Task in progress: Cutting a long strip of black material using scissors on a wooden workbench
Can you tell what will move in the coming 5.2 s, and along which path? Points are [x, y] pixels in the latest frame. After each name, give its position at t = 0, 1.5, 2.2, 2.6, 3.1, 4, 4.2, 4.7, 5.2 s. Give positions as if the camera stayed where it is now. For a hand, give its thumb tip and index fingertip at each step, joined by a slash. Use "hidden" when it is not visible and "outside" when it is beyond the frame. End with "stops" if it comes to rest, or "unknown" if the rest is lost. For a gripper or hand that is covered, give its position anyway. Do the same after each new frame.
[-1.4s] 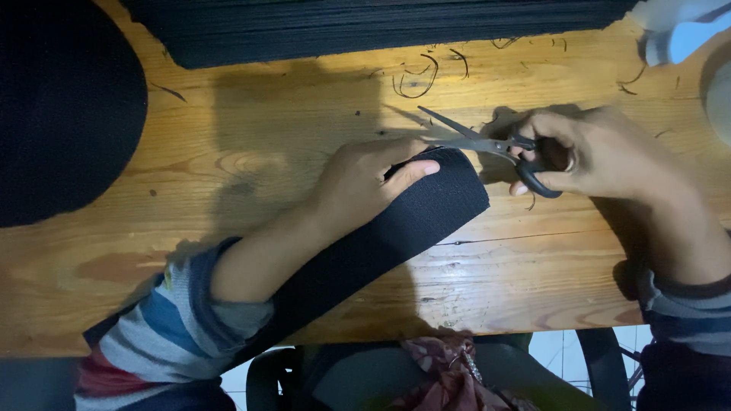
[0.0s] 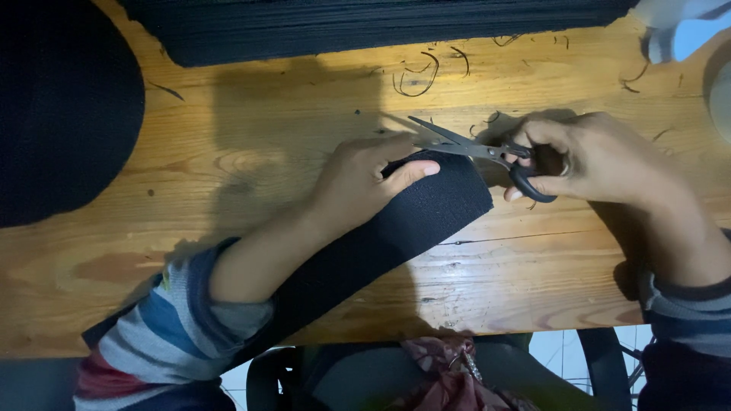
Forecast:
left hand: [432, 171]/[434, 145] [433, 171]/[411, 171] [432, 171]/[429, 151] stops
right hand: [529, 185]/[523, 164] [532, 186]/[522, 163] [515, 198]/[522, 167] [521, 191]/[529, 157] [519, 186]/[529, 160] [521, 183]/[527, 161] [507, 196]/[517, 156] [519, 182]/[529, 162] [502, 196]/[518, 160]

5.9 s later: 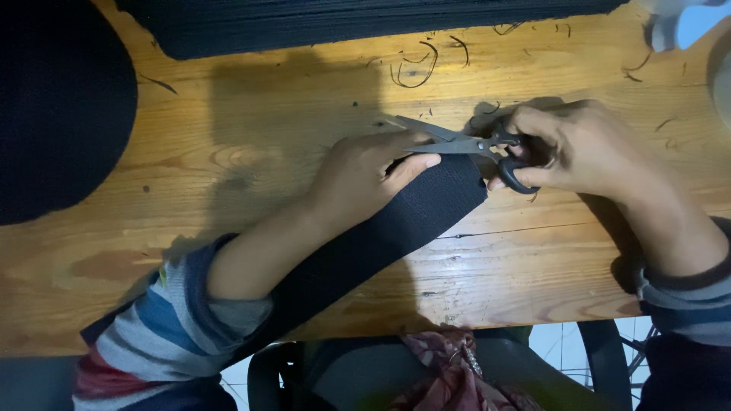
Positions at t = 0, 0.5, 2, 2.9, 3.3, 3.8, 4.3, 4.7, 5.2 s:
black-handled scissors: [480, 145] [477, 143] [498, 151] [497, 153] [496, 152] [498, 152] [498, 153] [498, 152] [494, 148]
left hand: [431, 163]/[430, 139] [430, 162]/[434, 154] [415, 171]/[442, 144] [422, 169]/[434, 151] [417, 171]/[435, 152] [415, 172]/[441, 146] [420, 171]/[439, 149] [423, 171]/[431, 151] [424, 165]/[433, 148]
right hand: [518, 172]/[522, 153] [516, 161]/[526, 149] [526, 201]/[542, 142] [540, 178]/[538, 143] [539, 179]/[538, 146] [529, 192]/[538, 143] [536, 179]/[545, 145] [526, 187]/[548, 153] [536, 168]/[541, 154]

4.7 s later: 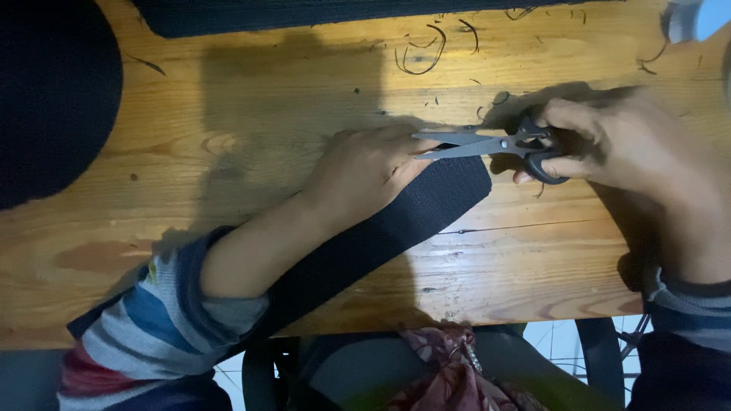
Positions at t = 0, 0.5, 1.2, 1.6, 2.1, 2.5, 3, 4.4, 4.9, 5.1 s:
black-handled scissors: [504, 144] [499, 140] [509, 105] [510, 105] [507, 118] [505, 117] stops
left hand: [427, 163]/[436, 142] [429, 157]/[439, 139] [437, 151]/[444, 133] [434, 143]/[431, 138] [434, 146]/[433, 134] [432, 143]/[445, 123] [432, 143]/[444, 124] [433, 144]/[437, 122] [434, 144]/[436, 114] [434, 145]/[435, 114]
right hand: [532, 181]/[556, 146] [543, 161]/[549, 147] [525, 147]/[553, 116] [518, 155]/[546, 114] [529, 160]/[547, 131] [539, 152]/[548, 129] [534, 151]/[541, 122] [535, 150]/[536, 123] [535, 153]/[539, 120] [530, 146]/[538, 124]

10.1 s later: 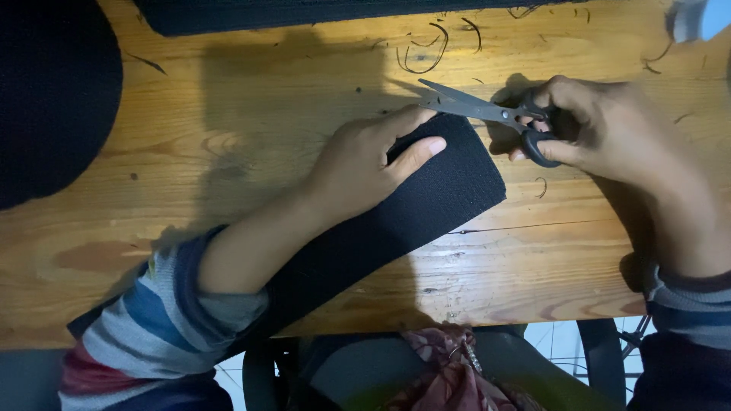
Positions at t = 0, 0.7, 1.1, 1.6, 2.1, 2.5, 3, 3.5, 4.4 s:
right hand: [540, 152]/[541, 122] [537, 152]/[540, 122] [535, 152]/[538, 124] [539, 155]/[545, 121] [538, 154]/[540, 121] [536, 148]/[543, 124] [536, 152]/[543, 125] [536, 154]/[541, 125] [544, 164]/[549, 134]

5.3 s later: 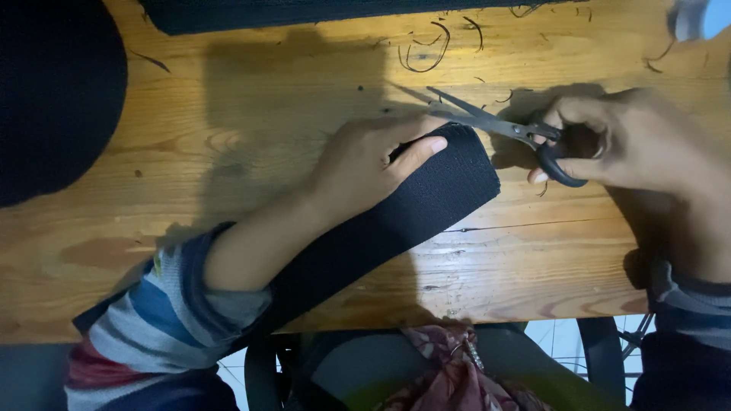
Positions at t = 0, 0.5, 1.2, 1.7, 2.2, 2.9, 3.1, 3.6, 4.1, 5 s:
black-handled scissors: [516, 130] [510, 135] [515, 122] [513, 127] [511, 132] [514, 132] [513, 131] [511, 133] [512, 130] [525, 97]
left hand: [437, 146]/[450, 126] [437, 145]/[446, 129] [435, 138]/[443, 108] [438, 134]/[448, 115] [437, 139]/[445, 120] [439, 141]/[448, 116] [438, 141]/[450, 117] [435, 142]/[445, 120] [435, 139]/[445, 130] [429, 133]/[436, 127]
right hand: [550, 179]/[555, 144] [548, 178]/[550, 145] [551, 161]/[558, 140] [547, 172]/[555, 147] [560, 169]/[548, 140] [561, 165]/[555, 146] [566, 168]/[556, 142] [561, 167]/[551, 139] [556, 163]/[556, 137] [570, 124]/[599, 74]

